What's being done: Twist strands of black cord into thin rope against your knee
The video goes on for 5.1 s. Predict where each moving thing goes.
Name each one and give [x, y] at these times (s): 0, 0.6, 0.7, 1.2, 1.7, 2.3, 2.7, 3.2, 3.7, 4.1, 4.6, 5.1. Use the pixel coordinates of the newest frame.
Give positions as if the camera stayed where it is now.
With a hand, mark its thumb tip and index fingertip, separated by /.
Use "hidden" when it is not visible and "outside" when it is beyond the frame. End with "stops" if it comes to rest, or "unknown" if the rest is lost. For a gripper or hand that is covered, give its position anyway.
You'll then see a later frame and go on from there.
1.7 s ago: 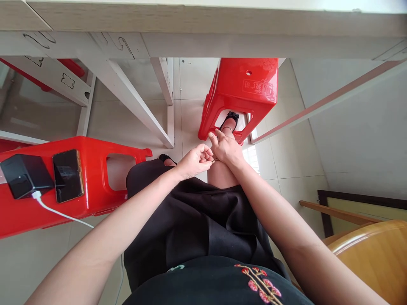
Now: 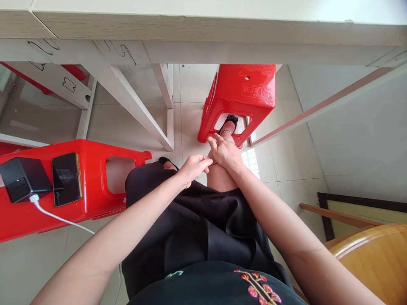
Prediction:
thin black cord strand: [215, 164] [217, 165] [218, 165] [220, 167] [228, 164] [225, 165] [225, 169] [220, 177] [238, 166] [235, 171] [212, 166] [191, 154]
left hand: [212, 162]/[211, 165] [218, 163]/[212, 167] [218, 166]/[214, 167] [221, 165]/[213, 167] [227, 165]/[218, 165] [228, 163]/[223, 168] [221, 153]/[221, 161] [218, 154]/[210, 161] [242, 172]/[230, 175] [243, 184]/[229, 190] [208, 149]/[199, 157] [197, 139]/[188, 145]

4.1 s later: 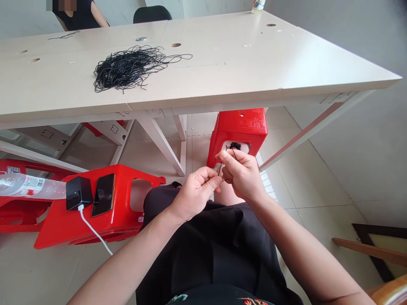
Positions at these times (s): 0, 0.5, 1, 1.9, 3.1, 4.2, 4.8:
thin black cord strand: [220, 169] [207, 166] [196, 162] [214, 169] [208, 136] [178, 67] [176, 66]
left hand: [225, 176]/[219, 183] [204, 156]/[200, 162] [199, 153]/[194, 157] [217, 160]/[214, 167] [198, 132]/[198, 139] [170, 69]/[163, 59] [169, 71]/[163, 63]
right hand: [221, 150]/[220, 162] [211, 167]/[219, 178] [309, 177]/[315, 173] [213, 170]/[213, 173] [224, 123]/[223, 131] [186, 69]/[188, 54] [184, 68]/[185, 55]

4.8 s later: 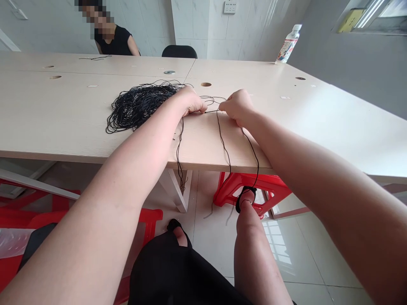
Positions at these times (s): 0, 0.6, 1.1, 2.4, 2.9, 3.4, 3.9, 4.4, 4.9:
thin black cord strand: [215, 112] [297, 274] hidden outside outside outside outside outside outside
left hand: [205, 115]/[201, 107] [312, 293]/[297, 263] unknown
right hand: [223, 114]/[230, 104] [318, 295]/[302, 281] unknown

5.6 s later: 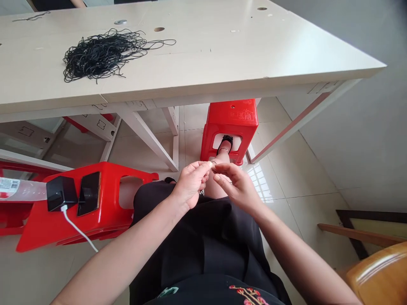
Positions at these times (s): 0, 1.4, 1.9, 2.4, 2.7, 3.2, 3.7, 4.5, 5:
thin black cord strand: [213, 166] [213, 169] [220, 173] [217, 177] [217, 182] [219, 177] [215, 173] [219, 179] [231, 189]
left hand: [214, 163]/[210, 170] [209, 164]/[206, 171] [219, 173]/[214, 180] [216, 178]/[211, 185] [211, 179]/[218, 185] [217, 180]/[214, 183] [211, 171]/[206, 176] [214, 184]/[207, 179] [220, 191]/[212, 185]
right hand: [215, 177]/[214, 170] [217, 178]/[215, 180] [219, 177]/[213, 162] [222, 174]/[227, 183] [223, 175]/[229, 182] [224, 174]/[231, 181] [223, 172]/[233, 181] [226, 175]/[232, 183] [276, 179]/[278, 173]

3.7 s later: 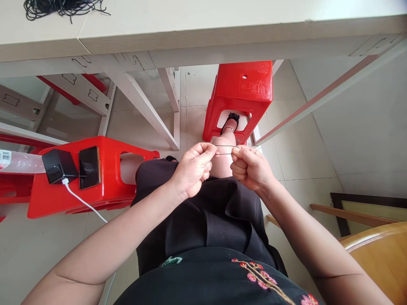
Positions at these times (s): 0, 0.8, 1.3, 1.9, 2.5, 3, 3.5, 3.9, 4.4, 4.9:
thin black cord strand: [224, 150] [226, 157] [236, 169] [235, 173] [240, 174] [249, 174] [235, 166] [228, 161] [221, 159] [218, 155]
left hand: [219, 147]/[214, 152] [222, 162]/[213, 156] [224, 171]/[216, 164] [226, 180]/[214, 174] [240, 176]/[231, 169] [238, 175]/[230, 168] [234, 167]/[224, 160] [225, 162]/[217, 154] [217, 159]/[210, 152] [215, 156]/[208, 149]
right hand: [232, 149]/[244, 160] [234, 153]/[240, 162] [283, 161]/[285, 154] [231, 214]/[239, 226] [244, 174]/[236, 174] [269, 170]/[266, 161] [241, 149]/[247, 135] [231, 143]/[239, 129] [221, 138]/[230, 125] [214, 133]/[225, 122]

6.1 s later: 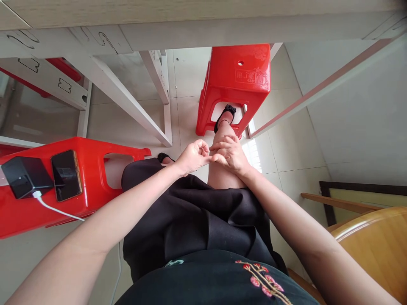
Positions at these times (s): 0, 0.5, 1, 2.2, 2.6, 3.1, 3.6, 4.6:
thin black cord strand: [212, 155] [234, 191] [239, 184] [218, 179] [215, 167] [211, 161] [211, 155] [231, 177]
left hand: [216, 160]/[206, 152] [229, 190]/[220, 185] [228, 184]/[219, 179] [218, 182]/[210, 176] [216, 166]/[204, 162] [210, 161]/[200, 155] [209, 156]/[199, 150] [228, 178]/[218, 173]
right hand: [208, 155]/[212, 160] [241, 184]/[248, 197] [254, 156]/[255, 148] [211, 179]/[222, 157] [212, 153]/[220, 135] [206, 144]/[216, 127] [204, 135]/[215, 120] [235, 177]/[236, 182]

